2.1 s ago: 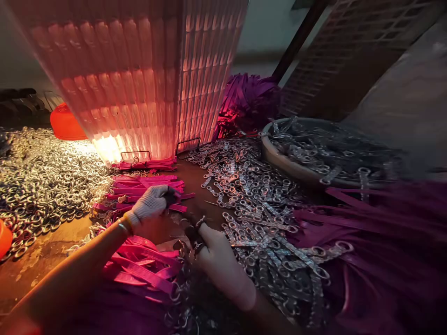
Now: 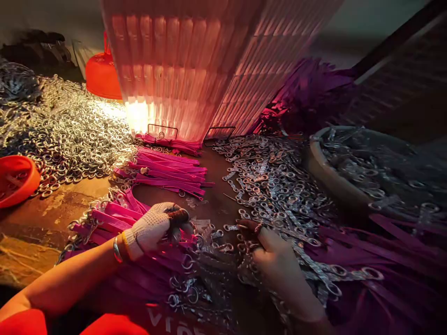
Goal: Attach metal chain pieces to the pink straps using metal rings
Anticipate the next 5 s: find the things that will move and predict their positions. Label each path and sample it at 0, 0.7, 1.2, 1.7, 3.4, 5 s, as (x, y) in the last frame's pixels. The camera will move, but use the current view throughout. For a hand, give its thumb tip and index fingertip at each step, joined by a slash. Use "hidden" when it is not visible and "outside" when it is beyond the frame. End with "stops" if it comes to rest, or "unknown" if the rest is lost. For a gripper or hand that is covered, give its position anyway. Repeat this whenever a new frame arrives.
metal chain piece: (241, 228) (209, 215) (201, 220) (228, 220) hidden hidden
left hand: (190, 213)/(190, 229) (184, 219)/(184, 229) (187, 210)/(185, 219) unknown
right hand: (255, 246)/(235, 226) (198, 221)/(192, 203) (204, 229)/(202, 233) (220, 220)/(209, 213) (254, 248)/(244, 240) (222, 216)/(212, 209)

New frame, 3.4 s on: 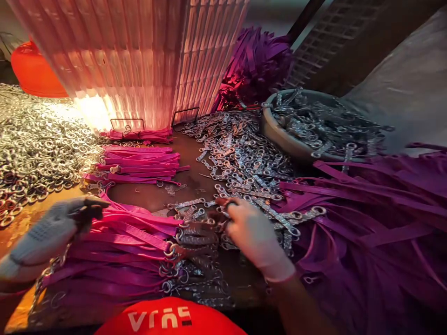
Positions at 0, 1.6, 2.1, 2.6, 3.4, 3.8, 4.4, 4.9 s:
pink strap: hidden (159, 176) (149, 207) (142, 205) (133, 217) (149, 217) hidden hidden
metal chain piece: hidden (194, 197) (173, 206) (163, 214) (177, 227) (199, 233) hidden hidden
metal chain piece: hidden hidden hidden hidden hidden hidden (178, 213) (166, 224)
left hand: (92, 215)/(104, 206) (177, 187)/(178, 186) (165, 198)/(159, 214) (150, 222)/(152, 228) unknown
right hand: (230, 220)/(222, 215) (195, 199)/(187, 195) (184, 216)/(173, 215) (173, 221)/(166, 216) (176, 234)/(170, 229) (238, 195)/(236, 195) (188, 220)/(175, 208) (174, 231)/(151, 209)

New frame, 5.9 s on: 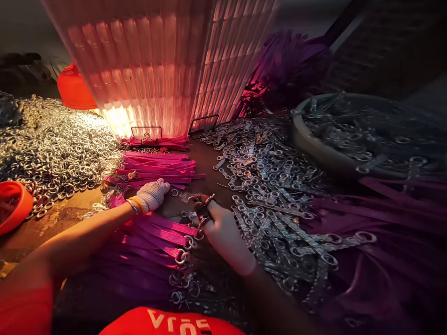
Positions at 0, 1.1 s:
pink strap: (155, 185) (155, 204)
metal chain piece: (199, 201) (180, 218)
left hand: (165, 196)/(167, 196) (163, 224)/(165, 233)
right hand: (203, 214)/(190, 203) (182, 227)/(180, 225)

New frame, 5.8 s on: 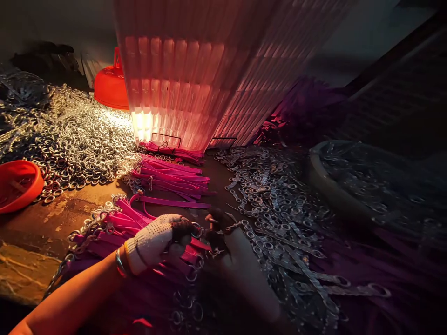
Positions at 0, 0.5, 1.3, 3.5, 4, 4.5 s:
pink strap: (173, 203) (173, 203) (160, 204) (161, 224) hidden hidden
metal chain piece: (218, 231) (207, 242) (238, 224) (221, 260) hidden hidden
metal ring: (196, 230) (204, 237) hidden hidden hidden hidden
metal ring: hidden hidden hidden hidden (188, 230) (198, 233)
left hand: (199, 227)/(195, 237) (201, 247)/(198, 250) (203, 210)/(206, 212) unknown
right hand: (207, 234)/(202, 214) (217, 254)/(210, 250) (237, 233)/(225, 223) (228, 272)/(220, 257) (262, 241)/(256, 241) (268, 230)/(260, 217)

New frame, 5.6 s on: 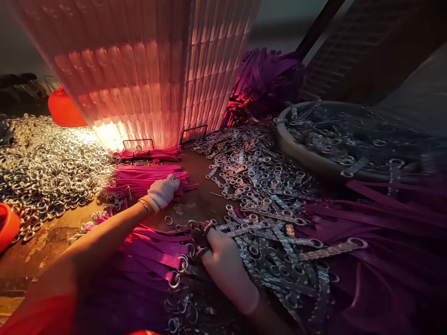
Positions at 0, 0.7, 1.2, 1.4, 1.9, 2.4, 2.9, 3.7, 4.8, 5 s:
pink strap: (168, 189) (132, 227) (129, 227) (131, 230) (140, 243) (153, 237) hidden hidden hidden hidden
pink strap: hidden (163, 201) (163, 201) (163, 201) (163, 201) (163, 201) (163, 201) (163, 201) (147, 226) (148, 225)
metal chain piece: (204, 231) (172, 230) (174, 237) (174, 237) (173, 250) (204, 246) hidden hidden hidden hidden
metal chain piece: hidden hidden hidden hidden hidden hidden (227, 229) (184, 242) (184, 233) (180, 241)
metal ring: (193, 225) (165, 227) (166, 233) hidden hidden hidden hidden hidden hidden hidden
left hand: (175, 186)/(178, 187) (157, 230)/(149, 250) unknown
right hand: (207, 245)/(196, 241) (178, 243)/(173, 244) (182, 247)/(173, 248) (182, 250)/(170, 242) (174, 257)/(175, 255) (241, 247)/(225, 242) (238, 237)/(218, 223) (187, 255)/(184, 256) (194, 252)/(184, 249) (193, 255)/(181, 250)

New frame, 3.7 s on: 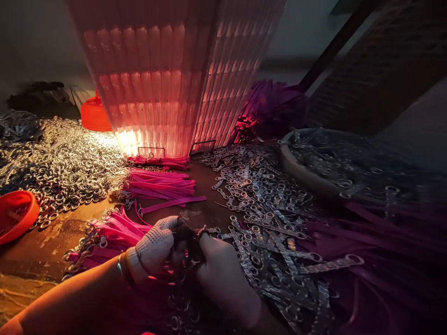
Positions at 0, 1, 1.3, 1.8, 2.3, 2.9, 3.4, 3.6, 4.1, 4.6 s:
pink strap: (173, 202) (158, 222) (158, 222) (158, 219) (157, 227) hidden hidden hidden hidden hidden
metal chain piece: (192, 240) (191, 234) (187, 240) (185, 245) (209, 251) hidden hidden hidden hidden hidden
metal chain piece: hidden hidden hidden hidden hidden (207, 237) (186, 230) (187, 229) (199, 223) (205, 220)
metal ring: hidden hidden hidden hidden hidden hidden hidden (182, 230) (196, 216) (197, 217)
left hand: (186, 235)/(185, 239) (182, 232)/(176, 244) (172, 245)/(176, 252) (173, 242)/(170, 253) (117, 206)/(123, 205) (178, 226)/(187, 219) (179, 227)/(177, 236) (176, 229)/(172, 239) (187, 214)/(190, 218) (191, 197)/(192, 199)
right hand: (194, 251)/(191, 252) (201, 250)/(192, 246) (200, 253)/(188, 247) (188, 252)/(186, 248) (237, 244)/(232, 235) (211, 231)/(202, 221) (185, 235)/(174, 221) (192, 237)/(182, 234) (200, 234)/(197, 240) (210, 232)/(195, 220)

